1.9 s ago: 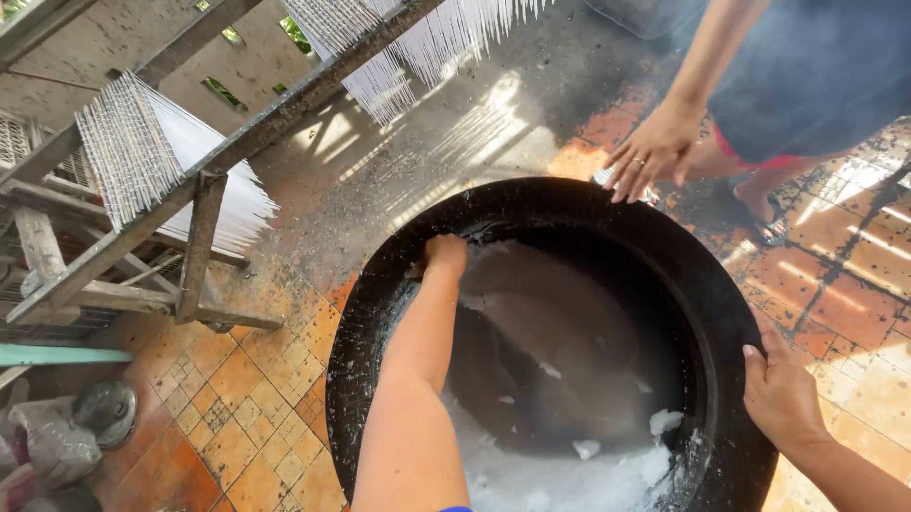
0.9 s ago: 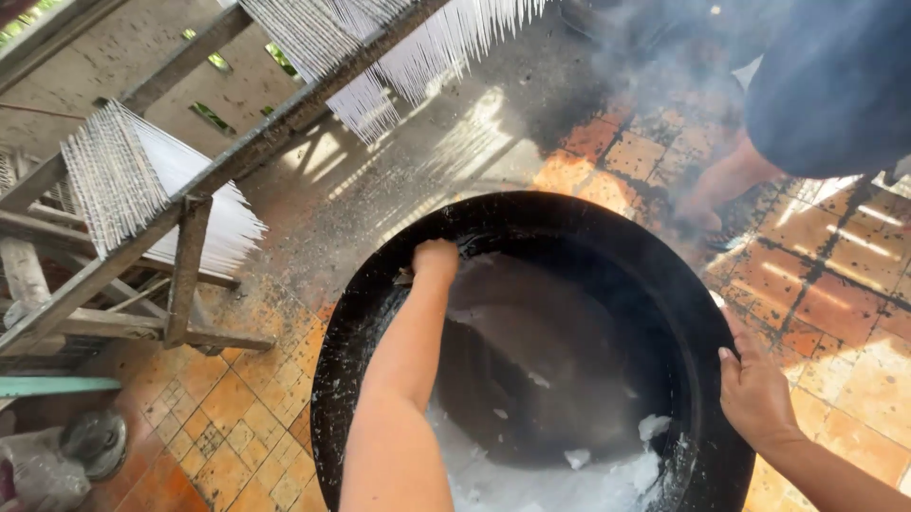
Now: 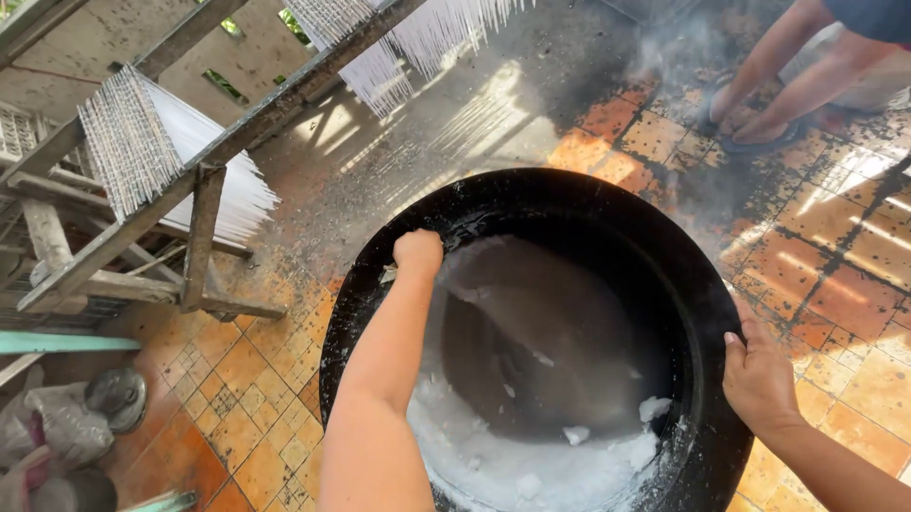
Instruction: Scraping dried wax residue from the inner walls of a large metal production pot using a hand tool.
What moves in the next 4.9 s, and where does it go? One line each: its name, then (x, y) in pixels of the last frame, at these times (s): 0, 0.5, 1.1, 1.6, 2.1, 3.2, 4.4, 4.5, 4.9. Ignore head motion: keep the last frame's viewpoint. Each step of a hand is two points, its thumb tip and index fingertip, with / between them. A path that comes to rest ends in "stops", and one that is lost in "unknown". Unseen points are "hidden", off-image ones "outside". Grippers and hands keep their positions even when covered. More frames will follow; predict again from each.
knife with cloth-wrapped handle: (393, 272) (432, 283) (417, 291) (414, 312) (419, 287) (453, 310) outside outside outside
left hand: (422, 258)/(429, 261) (454, 270)/(460, 273) (403, 278)/(407, 277) (408, 291)/(408, 296) (403, 281)/(408, 287) (439, 291)/(438, 300) outside outside outside
right hand: (732, 334)/(733, 294) (733, 328)/(735, 287) (731, 331)/(742, 303) (729, 327)/(742, 302) (724, 329)/(735, 294) (725, 328)/(743, 308) outside outside outside

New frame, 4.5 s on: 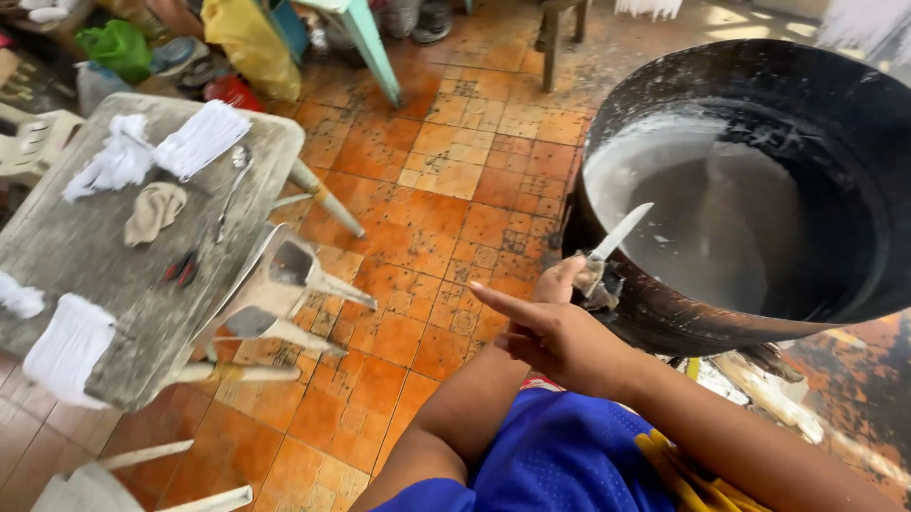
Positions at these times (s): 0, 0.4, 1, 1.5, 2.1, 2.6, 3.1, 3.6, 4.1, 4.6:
knife with cloth-wrapped handle: (596, 262) (579, 270) (617, 121) (690, 123) (718, 123) (734, 126) (731, 132) (728, 133) (746, 105) (741, 129)
left hand: (594, 254)/(591, 255) (586, 272)/(575, 260) (614, 128)/(619, 117) (686, 111)/(684, 115) (726, 108)/(717, 112) (736, 113)/(727, 122) (732, 122)/(732, 124) (732, 119)/(730, 129) (737, 98)/(734, 101) (739, 123)/(727, 129)
right hand: (499, 343)/(477, 289) (627, 384)/(616, 349) (809, 336)/(846, 343) (835, 291)/(886, 306) (849, 289)/(899, 299) (851, 281)/(896, 289) (858, 277)/(893, 294) (856, 282)/(891, 298) (856, 278)/(892, 297) (851, 290)/(896, 299)

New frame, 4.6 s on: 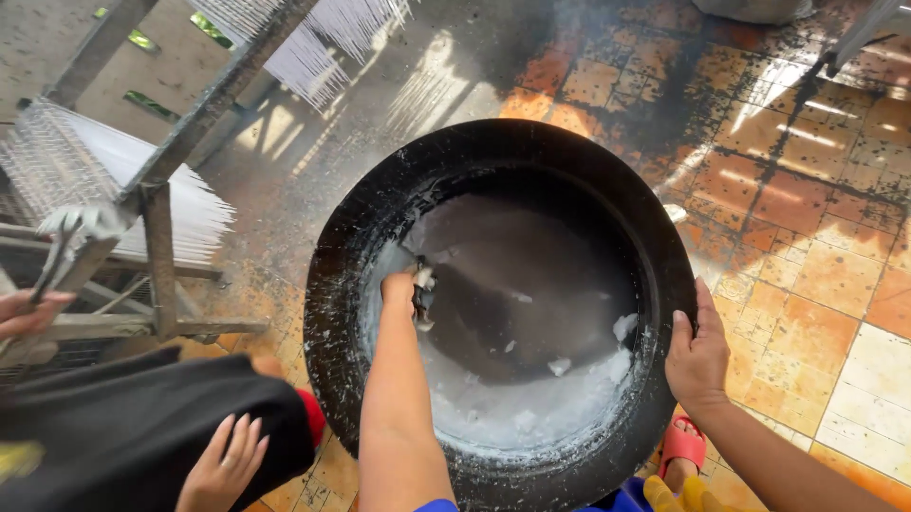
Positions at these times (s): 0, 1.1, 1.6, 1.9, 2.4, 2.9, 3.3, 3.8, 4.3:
knife with cloth-wrapped handle: (421, 279) outside outside outside outside (510, 390) (510, 460) (486, 432) (592, 491)
left hand: (417, 285)/(415, 286) outside outside outside outside (503, 409)/(499, 388) (499, 466)/(498, 454) (476, 442)/(473, 426) (574, 503)/(579, 495)

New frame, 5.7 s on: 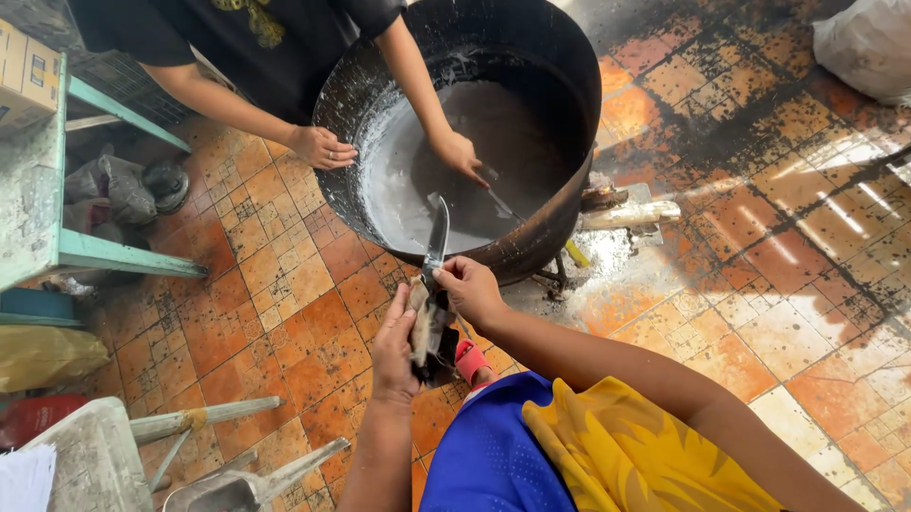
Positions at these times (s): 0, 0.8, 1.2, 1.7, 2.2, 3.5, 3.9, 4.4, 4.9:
knife with cloth-wrapped handle: (431, 277) (403, 287) (378, 299) (365, 242) (371, 189) (448, 223) (470, 211) (448, 207) (409, 194)
left hand: (409, 313)/(399, 285) (400, 306)/(401, 303) (377, 313)/(366, 305) (361, 255)/(360, 251) (362, 198)/(364, 197) (489, 224)/(494, 228) (472, 202)/(478, 204) (488, 207)/(489, 214) (398, 204)/(401, 194)
right hand: (436, 271)/(438, 276) (509, 164)/(510, 169) (562, 186)/(585, 151) (558, 150)/(593, 143) (571, 146)/(590, 133) (577, 145)/(589, 131) (573, 145)/(588, 131) (570, 151)/(586, 137) (585, 239)/(595, 247)

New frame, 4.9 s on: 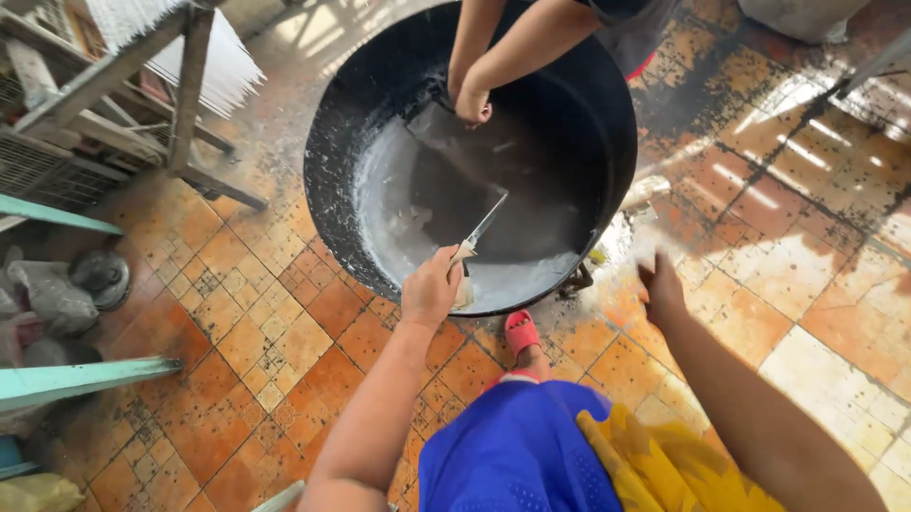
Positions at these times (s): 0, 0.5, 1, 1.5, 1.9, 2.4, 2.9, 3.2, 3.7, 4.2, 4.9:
knife with cloth-wrapped handle: (465, 250) (470, 254) (438, 226) (432, 248) (401, 229) (349, 203) (319, 188) (300, 153) (298, 108) (285, 81) (396, 124)
left hand: (457, 266)/(455, 253) (462, 265)/(460, 256) (426, 234)/(432, 225) (419, 240)/(421, 241) (386, 232)/(388, 225) (330, 218)/(337, 211) (314, 199)/(317, 191) (292, 157)/(296, 156) (294, 124)/(302, 120) (332, 84)/(332, 92) (397, 102)/(393, 110)
right hand: (659, 252)/(661, 255) (632, 460)/(651, 438) (550, 280)/(574, 286) (541, 302)/(566, 295) (500, 277)/(546, 292) (493, 285)/(534, 292) (476, 437)/(502, 453) (490, 481)/(510, 489) (373, 149)/(394, 132) (378, 236)/(395, 226) (409, 227)/(421, 226)

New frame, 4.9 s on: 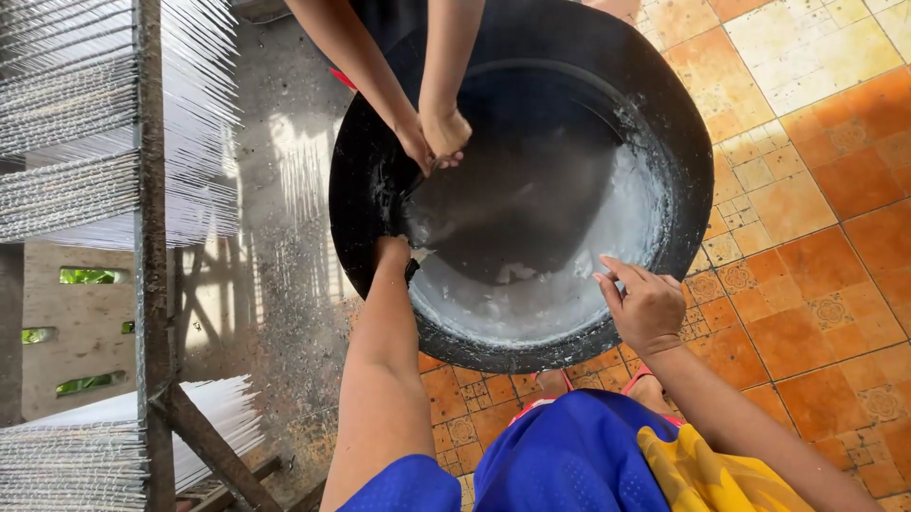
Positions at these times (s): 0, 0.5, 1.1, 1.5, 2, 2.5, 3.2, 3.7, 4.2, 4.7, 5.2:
knife with cloth-wrapped handle: (417, 257) (404, 259) (385, 260) (355, 246) (349, 231) (329, 218) (345, 246) (335, 231) (316, 198) (340, 266) (478, 300)
left hand: (399, 244)/(401, 253) (382, 235)/(385, 245) (375, 237)/(371, 246) (387, 225)/(382, 218) (386, 202)/(385, 198) (374, 206)/(374, 211) (391, 232)/(389, 237) (385, 218)/(381, 225) (372, 182)/(367, 192) (389, 253)/(386, 260) (530, 302)/(531, 303)
right hand: (599, 275)/(603, 261) (600, 276)/(605, 261) (600, 278)/(602, 264) (599, 276)/(601, 263) (601, 270)/(601, 258) (599, 271)/(600, 258) (600, 273)/(604, 260) (603, 271)/(605, 257) (612, 268)/(612, 254) (650, 277)/(649, 249) (667, 276)/(704, 256)

